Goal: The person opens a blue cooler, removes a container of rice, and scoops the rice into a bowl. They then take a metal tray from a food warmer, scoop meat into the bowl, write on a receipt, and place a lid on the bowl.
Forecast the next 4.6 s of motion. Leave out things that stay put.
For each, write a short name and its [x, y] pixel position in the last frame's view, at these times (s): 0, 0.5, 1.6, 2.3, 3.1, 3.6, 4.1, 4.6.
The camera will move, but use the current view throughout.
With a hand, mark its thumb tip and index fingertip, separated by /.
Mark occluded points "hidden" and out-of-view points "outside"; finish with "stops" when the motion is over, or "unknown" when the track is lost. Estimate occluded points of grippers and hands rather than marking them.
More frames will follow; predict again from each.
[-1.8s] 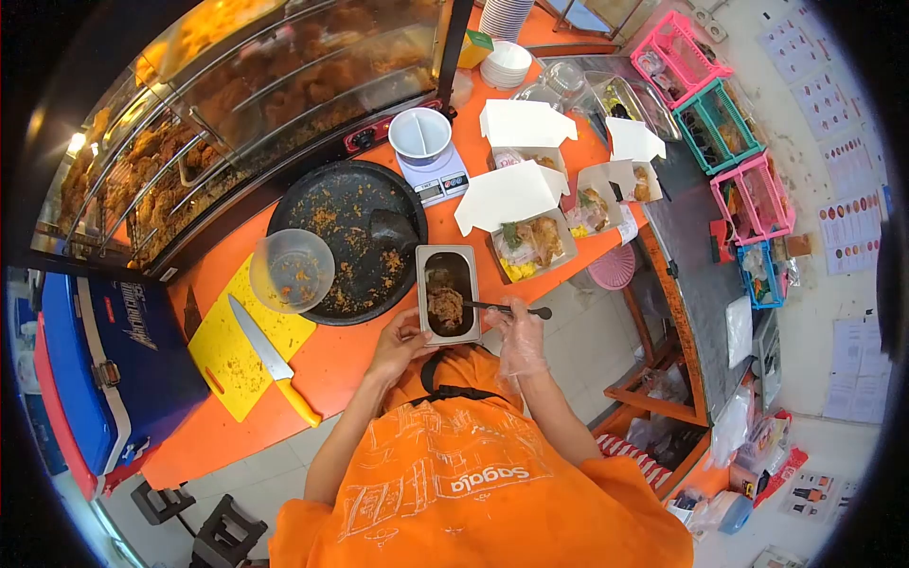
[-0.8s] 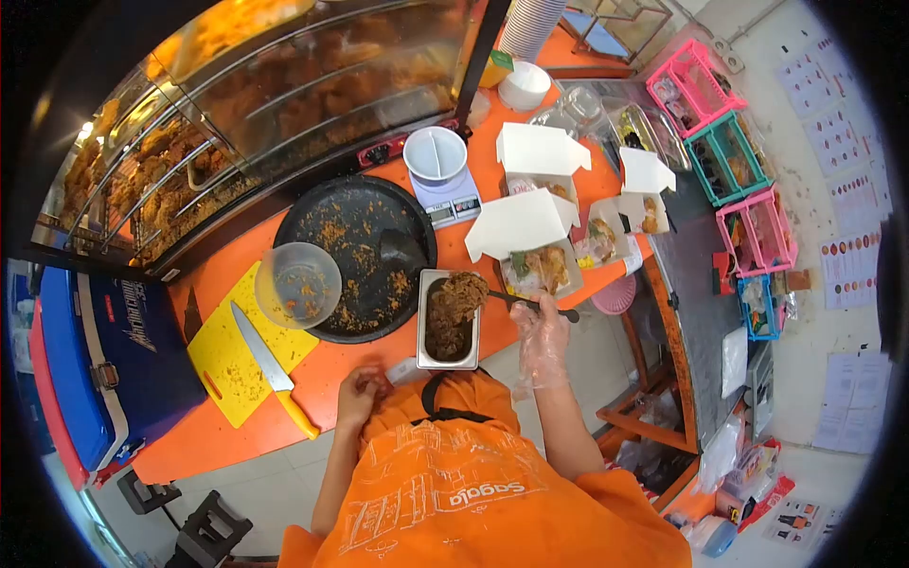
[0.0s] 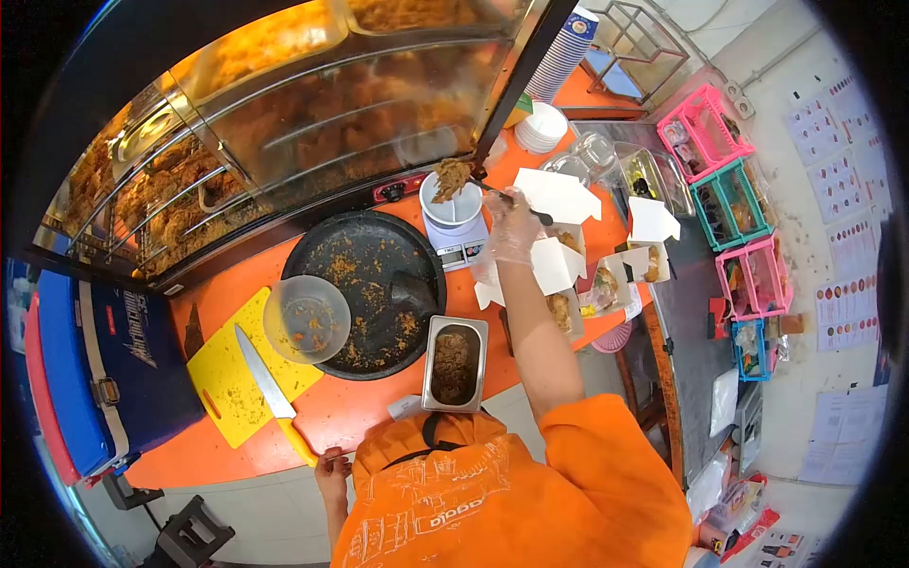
small steel pan of meat: [454, 365] [454, 365] [454, 365] [454, 384] [230, 388] [230, 388] [230, 388] [228, 395]
black-handled spoon: [494, 195] [488, 192] [417, 332] [464, 406] [267, 412] [267, 412] [259, 428] [253, 443]
steel pan lid: [146, 128] [146, 128] [146, 128] [146, 128] [146, 128] [132, 146] [199, 396] [206, 398]
paper receipt: [405, 408] [405, 408] [409, 412] [375, 464] [247, 443] [239, 449] [224, 457] [208, 473]
left hand: [339, 457]/[338, 450] [335, 456]/[334, 450] [408, 418]/[398, 405] [346, 465]/[349, 461] [225, 424]/[221, 418] [220, 432]/[227, 429] [206, 444]/[219, 445] [218, 488]/[210, 475]
right hand: [517, 190]/[508, 190] [494, 187]/[487, 190] [420, 374]/[415, 353] [480, 400]/[476, 391] [111, 260]/[124, 269] [137, 163]/[147, 142] [194, 393]/[209, 393] [213, 406]/[221, 397]

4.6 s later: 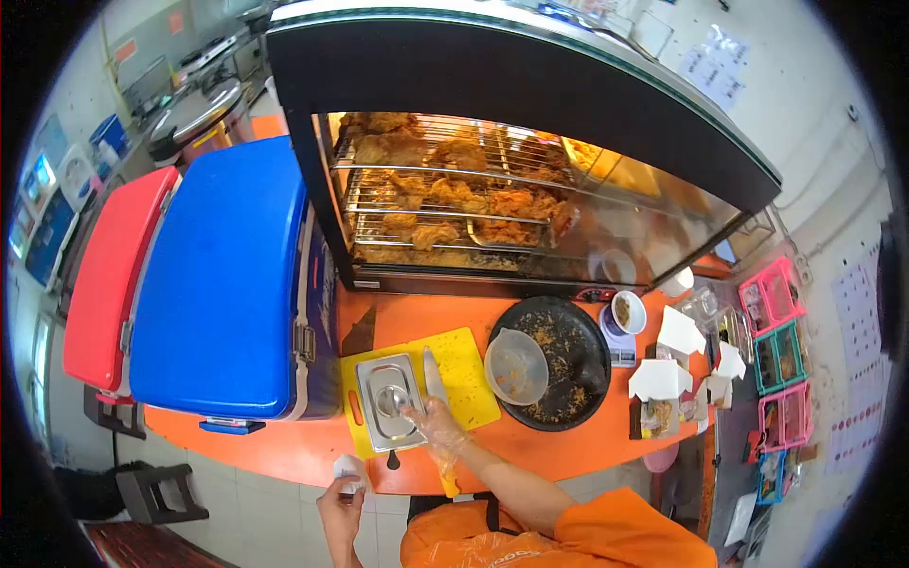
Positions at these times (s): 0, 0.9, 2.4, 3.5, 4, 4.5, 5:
small steel pan of meat: [392, 406] [507, 160] [479, 127] hidden hidden hidden hidden
steel pan lid: [391, 400] [516, 142] hidden hidden hidden hidden hidden
paper receipt: [352, 474] [382, 473] [305, 448] [476, 437] [720, 384] [793, 400] [794, 383]
divided paper bowl: [626, 314] [626, 314] [626, 314] [626, 314] [626, 314] [661, 314] [749, 424]
food warmer sliding glass door: [632, 220] [632, 220] [632, 220] [528, 215] [513, 210] stops
left hand: [359, 493]/[355, 477] [371, 468]/[349, 427] [359, 453]/[309, 374] [453, 463]/[418, 377] [582, 437]/[584, 393] [694, 443]/[686, 437] [754, 414]/[758, 378]
right hand: [401, 411]/[406, 406] [552, 139]/[553, 135] [518, 125]/[513, 118] [462, 298]/[449, 274] [665, 331]/[666, 335] [678, 330]/[672, 331] [748, 436]/[744, 435]

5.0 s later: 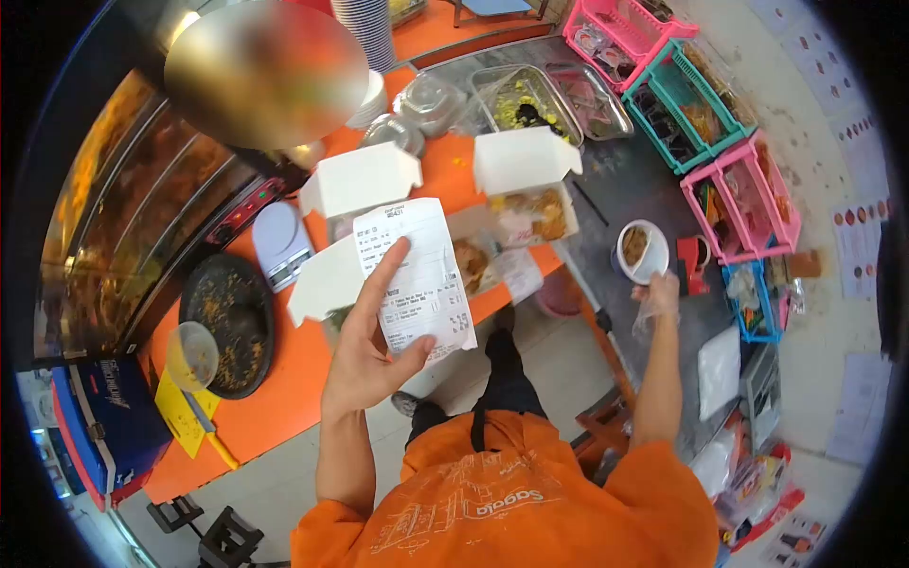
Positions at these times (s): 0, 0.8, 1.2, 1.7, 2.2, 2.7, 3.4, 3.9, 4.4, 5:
paper receipt: [416, 281] [637, 241] [631, 209] [623, 235] [618, 243] [643, 261] [638, 265] stops
clear packet of green garnish: hidden [632, 131] [661, 235] [663, 241] hidden hidden hidden hidden hidden hidden
clear plastic jug: [192, 356] [192, 356] [192, 356] [192, 356] [192, 356] [192, 356] [192, 356] [192, 356] [185, 318] [210, 335]
left hand: [428, 347]/[400, 246] [626, 272]/[611, 233] [626, 236]/[616, 211] [616, 254]/[606, 239] [609, 261]/[605, 230] [630, 270]/[622, 230] [386, 397]/[410, 396] [200, 467]/[196, 470] [213, 372]/[208, 364] [223, 422]/[267, 408]
right hand: [652, 271]/[644, 269] [640, 131]/[643, 129] [673, 224]/[675, 231] [736, 81]/[735, 88] [679, 240]/[682, 236] [659, 263]/[655, 271] [542, 286]/[504, 292] [205, 389]/[200, 380] [192, 353]/[189, 350] [289, 440]/[267, 407]

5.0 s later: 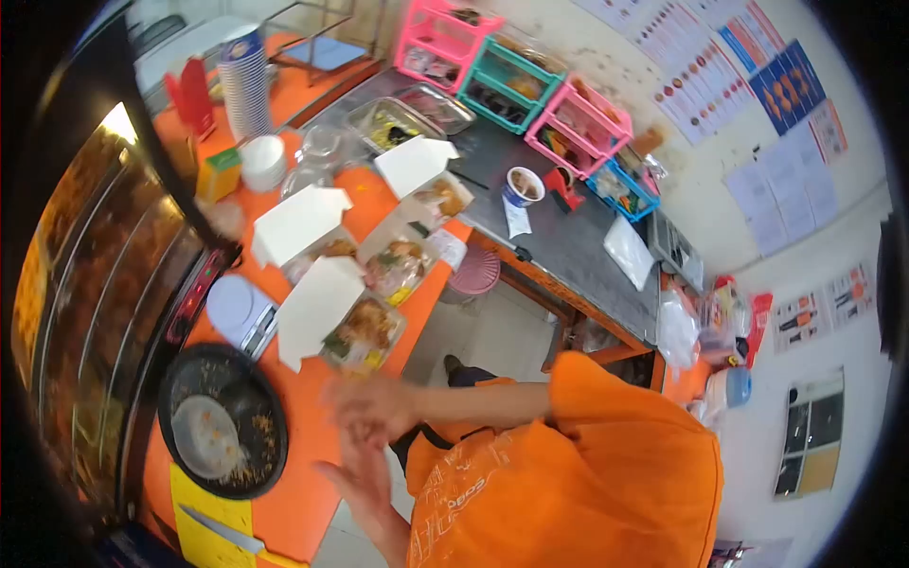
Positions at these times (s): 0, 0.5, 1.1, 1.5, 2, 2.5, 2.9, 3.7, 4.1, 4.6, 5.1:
black pen: [470, 180] [470, 180] [555, 231] [529, 226] [531, 229] [547, 231] [530, 218] stops
clear round plastic lid: hidden hidden hidden hidden hidden hidden hidden hidden [704, 253] [669, 236] [667, 241]
left hand: [300, 459]/[335, 417] [497, 328]/[492, 318] [518, 234]/[514, 228] [510, 217]/[508, 200] unknown
right hand: [365, 447]/[333, 419] [488, 185]/[486, 178] [540, 222]/[544, 226] [518, 212]/[522, 215] [518, 216]/[521, 218] [535, 214]/[535, 221] [552, 231]/[550, 231] [688, 269]/[693, 276] [707, 259]/[709, 264] [666, 248]/[673, 246] [671, 241]/[669, 243]

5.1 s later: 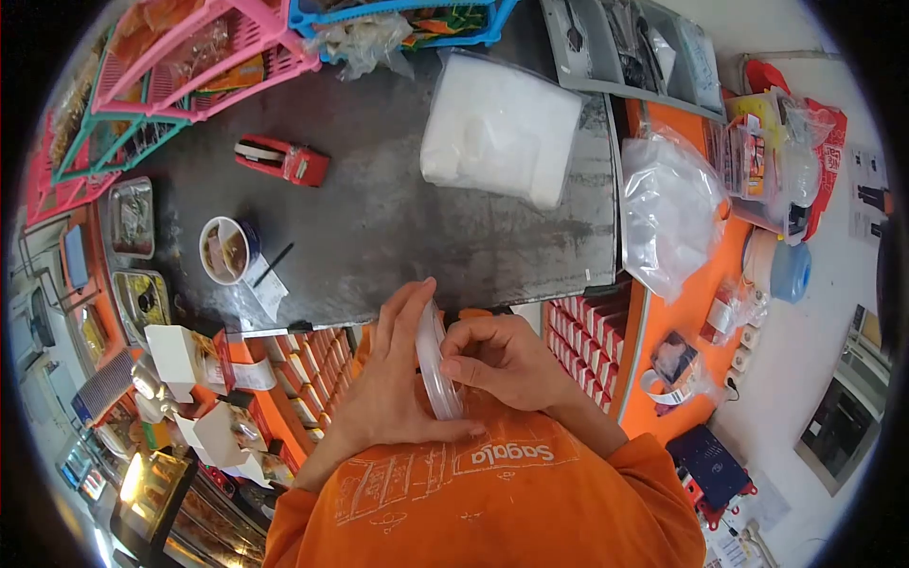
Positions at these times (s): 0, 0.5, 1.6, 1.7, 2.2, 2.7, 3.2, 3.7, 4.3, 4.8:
clear round plastic lid: [436, 362] [422, 383] [438, 387] [436, 389] [438, 376] [299, 467] [191, 288] [320, 234] [354, 241] [366, 236]
clear round plastic lid: hidden hidden hidden hidden [385, 314] [409, 185] stops
left hand: [477, 426]/[430, 283] [434, 438]/[407, 303] [435, 302]/[454, 317] [435, 305]/[454, 324] [338, 247]/[368, 285] [241, 213]/[251, 196] [379, 444]/[297, 388] [396, 347]/[375, 305] [384, 343]/[373, 318] [404, 315]/[393, 320]
right hand: [445, 366]/[444, 368] [444, 325]/[438, 292] [480, 344]/[471, 325] [477, 350]/[469, 333] [528, 346]/[551, 347] [320, 530]/[319, 535] [325, 461]/[360, 475] [362, 345]/[388, 343] [390, 364]/[430, 326] [420, 337]/[443, 327]

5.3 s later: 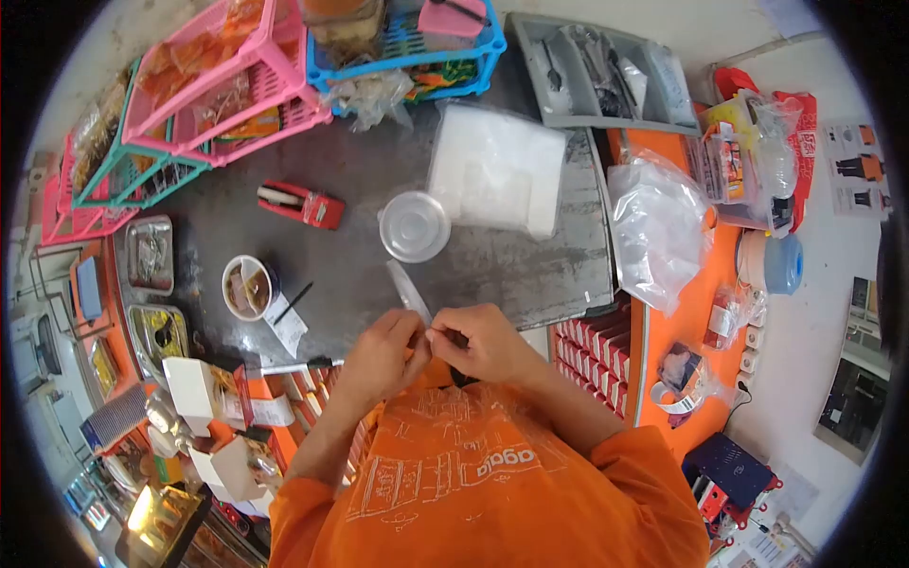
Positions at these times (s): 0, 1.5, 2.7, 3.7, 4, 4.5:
clear round plastic lid: [411, 294] [370, 354] [260, 285] stops
left hand: [422, 335]/[417, 329] [314, 345]/[327, 353] [227, 303]/[233, 296] [219, 295]/[233, 285] [289, 339]/[263, 326] [279, 333]/[253, 318]
right hand: [432, 337]/[444, 335] [325, 311]/[349, 322] [231, 305]/[218, 264] [226, 296]/[225, 268] [223, 312]/[219, 287] [303, 206]/[318, 208]

